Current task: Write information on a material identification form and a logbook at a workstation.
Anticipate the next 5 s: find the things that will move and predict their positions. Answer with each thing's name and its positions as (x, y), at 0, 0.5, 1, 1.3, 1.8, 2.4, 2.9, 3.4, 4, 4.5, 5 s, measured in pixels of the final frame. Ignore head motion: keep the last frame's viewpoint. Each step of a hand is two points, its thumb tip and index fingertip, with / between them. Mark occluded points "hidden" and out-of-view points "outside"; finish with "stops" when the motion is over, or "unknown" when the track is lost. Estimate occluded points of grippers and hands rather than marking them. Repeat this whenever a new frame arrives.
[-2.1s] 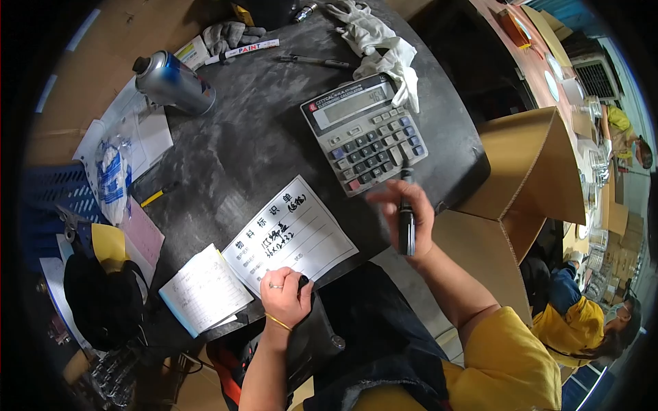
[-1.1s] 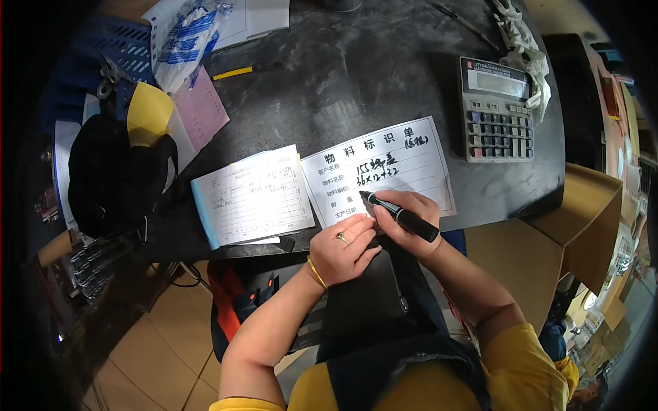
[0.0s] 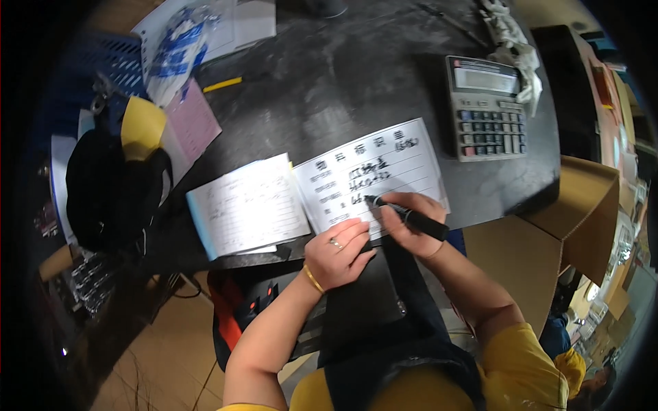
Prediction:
black marker: (410, 216) (407, 217) (414, 215) (416, 223) (405, 229) (399, 209) (406, 228) (398, 230) (404, 230) (412, 229) (412, 228)
material identification form: (370, 179) (366, 181) (366, 181) (366, 182) (360, 188) (349, 200) (364, 185) (366, 185) (369, 182) stops
left hand: (368, 248)/(365, 236) (368, 249)/(365, 236) (368, 250)/(366, 235) (368, 249)/(364, 236) (358, 263)/(355, 250) (280, 281)/(272, 267) (347, 273)/(348, 259) stops
right hand: (384, 209)/(389, 198) (383, 209)/(388, 200) (387, 205)/(394, 199) (391, 214)/(395, 207) (379, 228)/(384, 215) (365, 205)/(370, 186) (378, 225)/(383, 214) (371, 227)/(377, 216) (376, 220)/(381, 213) (382, 219)/(389, 212) (384, 217)/(390, 213)

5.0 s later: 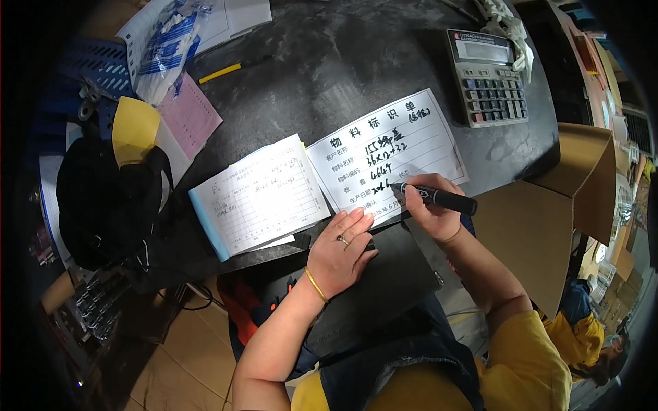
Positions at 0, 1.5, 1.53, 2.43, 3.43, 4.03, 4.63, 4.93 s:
black marker: (436, 197) (462, 179) (454, 180) (437, 193) (397, 136) (272, 52) stops
logbook with blue spine: (259, 196) (259, 196) (259, 196) (259, 196) (259, 196) (261, 194) (255, 178) (249, 184)
clear ballpoint pen: (446, 2) (446, 2) (446, 2) (446, 2) (446, 2) (446, 2) (325, 141) (301, 170)
left hand: (373, 250)/(368, 237) (373, 246)/(369, 231) (373, 245)/(369, 229) (354, 251)/(360, 240) (360, 183)/(346, 172) (267, 230)/(260, 209) (283, 224)/(270, 199) (276, 229)/(262, 204)
right hand: (405, 190)/(412, 185) (436, 173)/(443, 164) (432, 175)/(440, 164) (419, 201)/(406, 198) (386, 118)/(368, 149) (471, 20)/(471, 16) (282, 159)/(282, 148) (262, 181)/(265, 174)

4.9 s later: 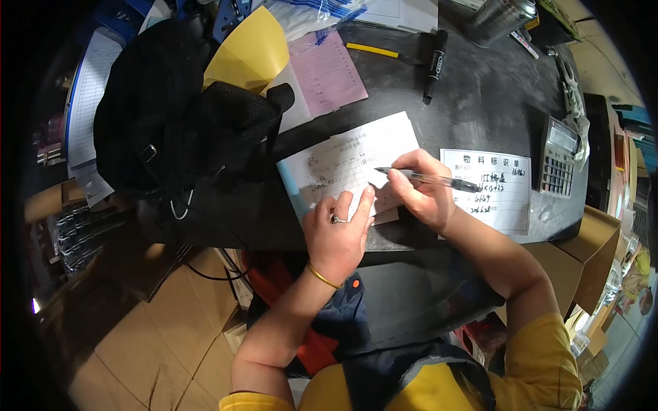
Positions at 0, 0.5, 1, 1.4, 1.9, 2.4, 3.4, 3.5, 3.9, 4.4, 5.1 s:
logbook with blue spine: (351, 169) (340, 169) (335, 165) (342, 161) (339, 162) (340, 170) (337, 171) (335, 172) (337, 169) (337, 169) (346, 178)
clear ballpoint pen: (428, 179) (408, 175) (373, 178) (377, 179) (389, 181) (406, 176) (406, 174) (404, 177) (406, 176) (429, 168) (375, 104)
left hand: (368, 222)/(372, 194) (361, 224)/(360, 195) (347, 222)/(346, 198) (351, 219)/(350, 197) (350, 220)/(348, 195) (362, 222)/(360, 193) (363, 221)/(362, 195) (363, 221)/(361, 198) (363, 220)/(362, 196) (365, 221)/(365, 193) (409, 244)/(421, 234)
right hand: (393, 174)/(396, 168) (365, 170)/(372, 169) (345, 172)/(359, 170) (349, 169)/(362, 170) (353, 171)/(362, 168) (365, 169)/(373, 169) (362, 166)/(374, 170) (362, 163)/(374, 167) (364, 162)/(376, 167) (386, 156)/(393, 159) (512, 209)/(530, 198)

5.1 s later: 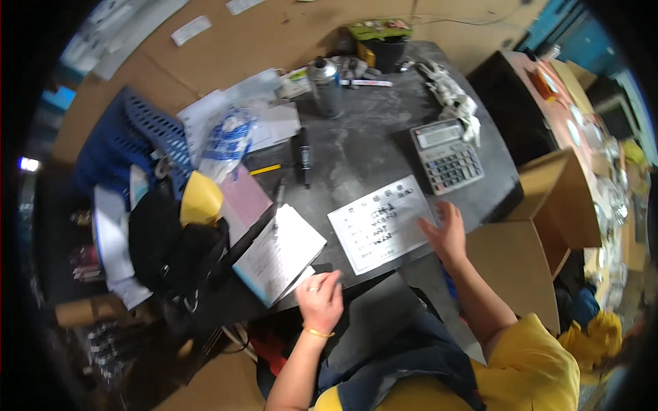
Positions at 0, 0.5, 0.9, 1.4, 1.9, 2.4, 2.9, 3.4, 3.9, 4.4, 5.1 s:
material identification form: (382, 223) (414, 197) (399, 200) (362, 246) (371, 271) (342, 298) (349, 320) (379, 315) (373, 303) (381, 280) (366, 277)
yellow backing paper strip: (200, 199) (200, 199) (200, 199) (200, 199) (211, 188) (164, 222) (174, 189) (181, 188) stops
black backpack: (175, 245) (175, 245) (175, 245) (175, 245) (175, 245) (175, 245) (175, 245) (175, 245) (163, 235) (172, 249) (183, 251)
left hand: (337, 285)/(338, 275) (335, 252)/(336, 245) (188, 300)/(183, 293) (110, 290)/(108, 285) (204, 194)/(189, 182) (194, 263)/(179, 258) (179, 170)/(146, 143) (206, 259)/(205, 236) (167, 241)/(165, 233) (185, 275)/(173, 257) (215, 261)/(191, 240)
right hand: (422, 221)/(437, 203) (463, 198)/(465, 197) (457, 181)/(456, 186) (433, 235)/(431, 237) (441, 268)/(440, 260) (416, 275)/(430, 245) (418, 295)/(428, 267) (443, 299)/(455, 274) (441, 288)/(450, 262) (441, 257)/(447, 230) (436, 246)/(442, 215)

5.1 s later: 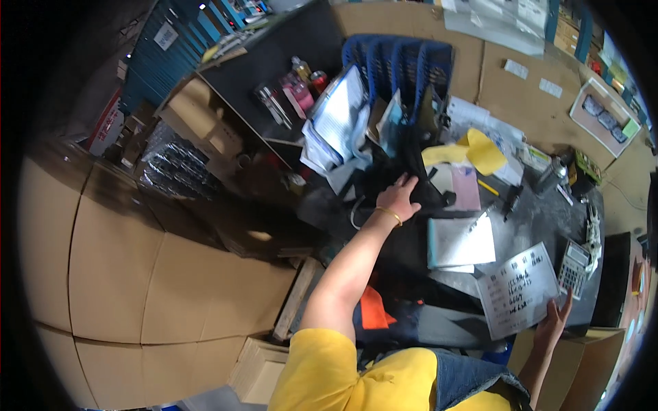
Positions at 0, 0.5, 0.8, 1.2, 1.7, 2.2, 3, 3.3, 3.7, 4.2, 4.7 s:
material identification form: (518, 291) (484, 262) (474, 278) (468, 271) (457, 202) (477, 214) (375, 140) (348, 117) (316, 84) (287, 73) (298, 76)
stack of green sticker sheets: hidden (262, 23) (262, 23) (261, 12) (270, 26) (268, 27) (268, 27) (281, 30) (261, 28) (266, 25) (276, 25)
left hand: (418, 206)/(414, 178) (248, 32)/(249, 27) (257, 28)/(260, 23) (255, 15)/(254, 15) (273, 41)/(272, 32) (195, 56)/(198, 55) (237, 30)/(239, 25) (249, 35)/(244, 35) (237, 31)/(238, 28) (253, 35)/(245, 35) (260, 32)/(255, 30)
right hand: (551, 305)/(567, 287) (505, 290)/(507, 279) (504, 305)/(506, 296) (500, 297)/(504, 290) (476, 228)/(478, 217) (523, 236)/(524, 222) (374, 51)/(381, 62) (321, 52)/(335, 68) (287, 25)/(299, 41) (274, 26)/(282, 25) (284, 28)/(296, 27)

